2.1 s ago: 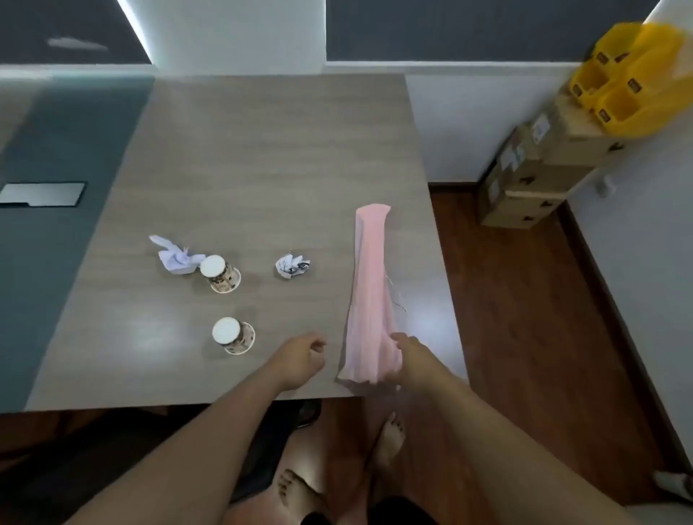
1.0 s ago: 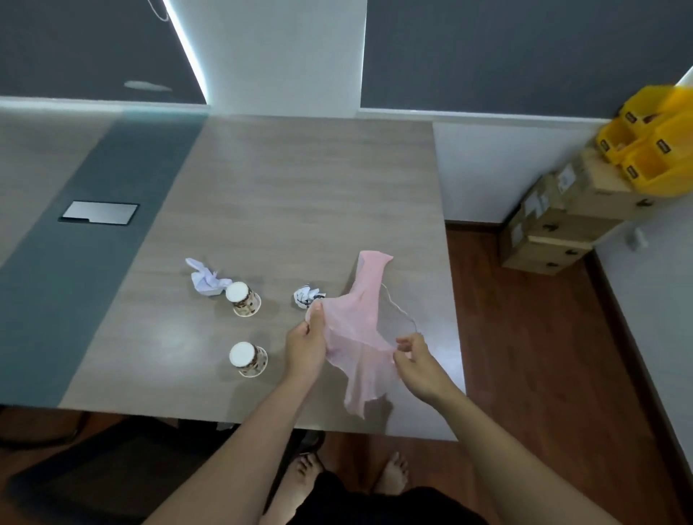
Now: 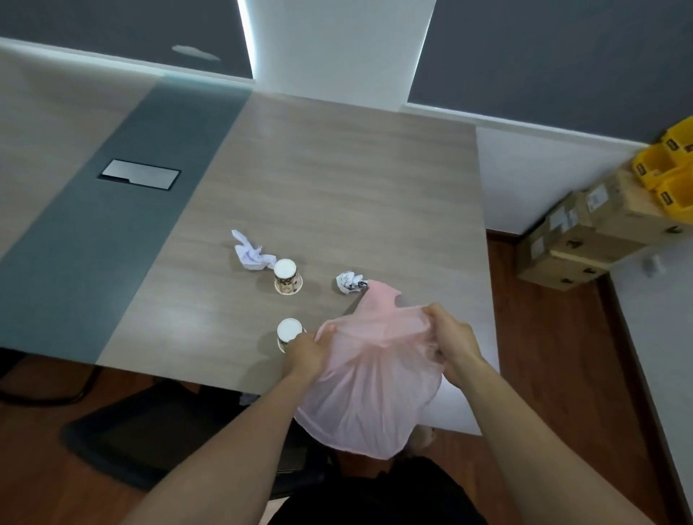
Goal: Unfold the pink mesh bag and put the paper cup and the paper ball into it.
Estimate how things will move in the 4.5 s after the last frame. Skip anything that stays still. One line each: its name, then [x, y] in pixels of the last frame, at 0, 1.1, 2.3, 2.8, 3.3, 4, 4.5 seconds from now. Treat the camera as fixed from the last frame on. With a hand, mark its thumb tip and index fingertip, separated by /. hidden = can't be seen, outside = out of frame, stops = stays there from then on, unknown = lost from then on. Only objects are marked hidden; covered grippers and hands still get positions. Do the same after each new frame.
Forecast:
pink mesh bag: [370, 373] [383, 376] [400, 314] [399, 295] [380, 318] [365, 322] [362, 316]
patterned paper cup: [290, 333] [351, 307] [383, 322] [383, 322] [383, 322] [383, 322] hidden
printed paper ball: [350, 283] [350, 283] [337, 298] [369, 316] [368, 357] stops
patterned paper cup: [287, 275] [287, 275] [287, 275] [287, 275] [287, 275] [294, 307] [355, 331]
left hand: [329, 325]/[322, 352] [330, 299]/[336, 301] [345, 294]/[343, 283] [393, 301]/[379, 292] [356, 312]/[353, 316] [296, 308]/[289, 294] [350, 329]/[351, 328]
right hand: [422, 315]/[423, 326] [426, 303]/[409, 323] [443, 262]/[433, 274] [428, 248]/[416, 264] [416, 259]/[406, 273] [405, 271]/[395, 283] [392, 255]/[376, 278]

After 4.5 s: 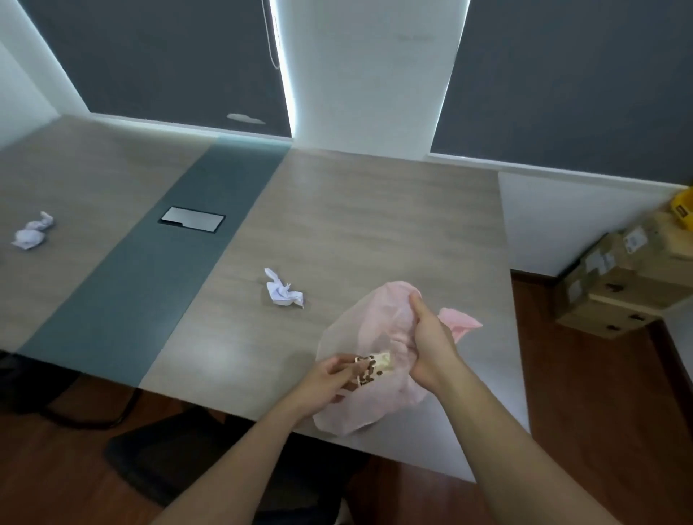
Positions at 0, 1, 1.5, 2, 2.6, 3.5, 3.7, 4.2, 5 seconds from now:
pink mesh bag: [377, 352] [337, 326] [331, 330] [330, 315] [294, 297] [188, 246] [167, 228] [163, 248] [116, 262]
twisted white paper wad: [281, 291] [281, 291] [279, 288] [326, 332] hidden hidden hidden [166, 261] [166, 261]
left hand: [366, 364]/[367, 364] [271, 302]/[281, 304] [271, 304]/[277, 300] [316, 330]/[317, 339] [257, 291]/[256, 295] [117, 206]/[112, 230] [89, 181]/[102, 207] [100, 222]/[104, 249] [80, 413]/[112, 393]
right hand: [406, 295]/[390, 315] [370, 289]/[355, 302] [371, 293]/[355, 306] [350, 271]/[330, 290] [322, 235]/[301, 256] [239, 196]/[229, 206] [214, 179]/[209, 190] [204, 220]/[196, 227] [103, 442]/[186, 415]

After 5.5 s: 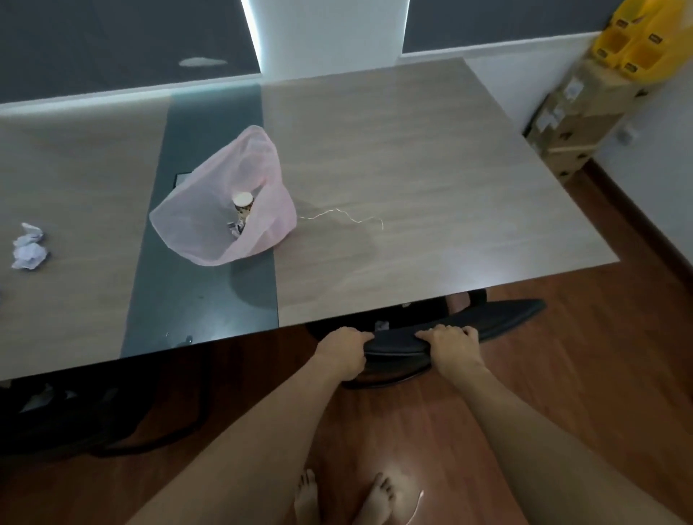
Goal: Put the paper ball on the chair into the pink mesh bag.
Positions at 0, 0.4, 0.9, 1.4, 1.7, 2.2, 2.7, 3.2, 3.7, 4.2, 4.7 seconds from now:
pink mesh bag: [230, 202] [230, 202] [230, 202] [230, 202] [230, 202] [230, 202] [264, 189] [376, 253] [422, 335] [422, 355] [367, 357]
black mesh-back chair: [406, 338] [414, 352] [415, 405] [412, 432] stops
left hand: [361, 352]/[372, 333] [365, 408]/[379, 382] outside/[376, 494] [341, 473]/[348, 461] [258, 304]/[269, 308] [189, 185]/[173, 165] [229, 163]/[215, 176] [329, 220]/[318, 247] [368, 288]/[361, 320] [367, 308]/[370, 341] [331, 321]/[331, 353]
right hand: [440, 338]/[415, 323] [457, 389]/[427, 369] outside/[437, 483] outside/[435, 483] [368, 367]/[380, 356] [252, 199]/[270, 212] [310, 192]/[308, 197] [441, 237]/[425, 251] [487, 311]/[478, 339] [492, 325]/[476, 339] [418, 353]/[408, 358]

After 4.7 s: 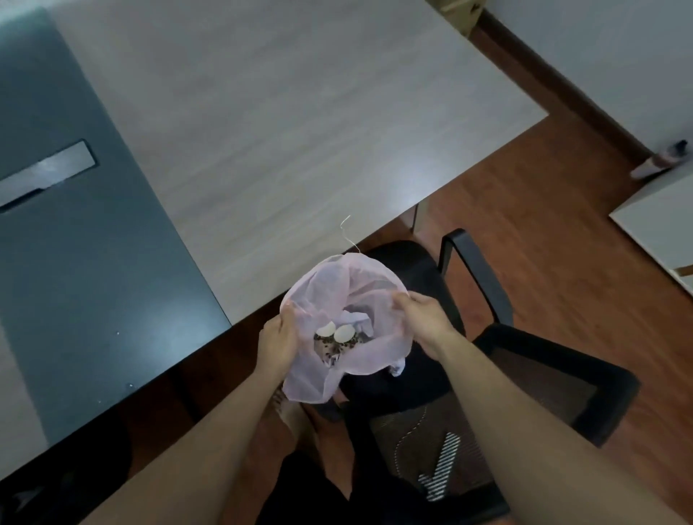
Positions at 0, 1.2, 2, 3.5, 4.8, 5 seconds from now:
pink mesh bag: [344, 323] [348, 324] [351, 315] [364, 311] [345, 307] [331, 295]
small white paper ball: [397, 367] hidden [374, 333] [369, 304] hidden hidden
crumpled white paper ball: [407, 313] [407, 313] [407, 313] [426, 293] [361, 308] hidden
left hand: [288, 302]/[303, 334] [290, 302]/[299, 332] [300, 292]/[312, 303] [313, 287]/[314, 311] [274, 266]/[296, 271] [241, 240]/[264, 240]
right hand: [394, 295]/[386, 303] [399, 333]/[395, 332] [370, 338]/[374, 330] [427, 295]/[435, 296] [410, 304]/[415, 314] [430, 280]/[419, 292]

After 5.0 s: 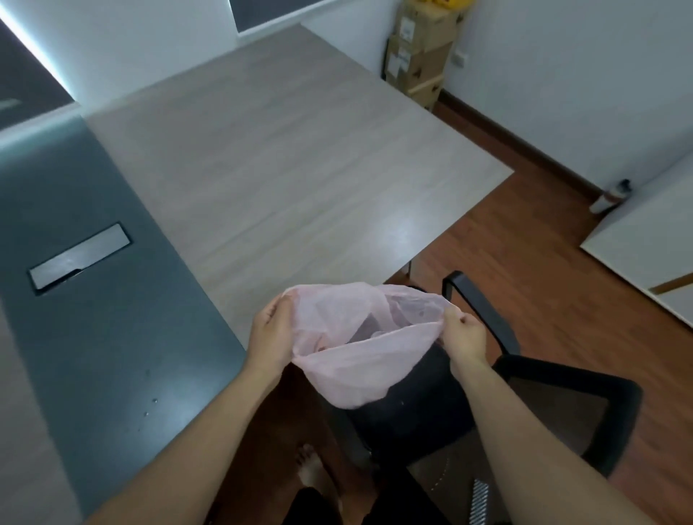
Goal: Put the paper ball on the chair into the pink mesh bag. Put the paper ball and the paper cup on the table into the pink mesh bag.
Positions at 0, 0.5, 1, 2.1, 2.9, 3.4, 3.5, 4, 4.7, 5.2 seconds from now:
pink mesh bag: [363, 339] [291, 264] [204, 237] [218, 245] stops
black mesh-back chair: [455, 401] [455, 401] [455, 401] [455, 401] [492, 426] [487, 406] [481, 395] [444, 327] [435, 290] [393, 292]
left hand: [291, 296]/[309, 295] [157, 206]/[178, 207] [74, 249]/[86, 243] [439, 426]/[445, 414] [521, 503]/[490, 504] [492, 475]/[472, 480] [482, 458]/[463, 463] [431, 368]/[416, 373] [407, 321]/[395, 329] [270, 335]/[285, 329]
right hand: [449, 316]/[440, 328] [389, 214]/[369, 208] [286, 201]/[275, 205] [500, 370]/[488, 357] [560, 437]/[559, 440] [540, 418]/[543, 420] [530, 404]/[533, 407] [477, 325]/[479, 329] [444, 275]/[452, 283] [388, 221]/[392, 230]

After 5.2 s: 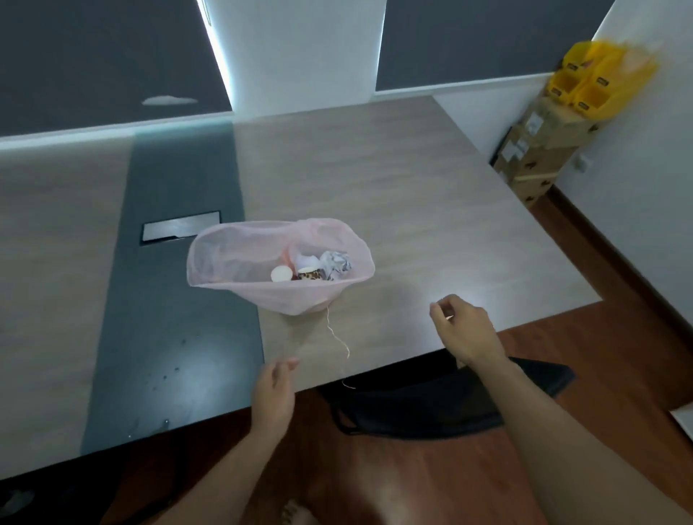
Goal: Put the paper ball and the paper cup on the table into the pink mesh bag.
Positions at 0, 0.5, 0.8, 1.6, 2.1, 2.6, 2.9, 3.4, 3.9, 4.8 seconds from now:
pink mesh bag: [284, 263] [291, 263] [272, 271] [51, 342] outside outside outside outside outside outside
left hand: [286, 362]/[302, 363] [203, 249]/[182, 243] [194, 249]/[182, 273] outside outside outside outside outside outside outside
right hand: [434, 305]/[435, 314] [333, 237]/[351, 241] [309, 217]/[309, 225] [47, 238]/[74, 260] outside outside outside outside outside outside

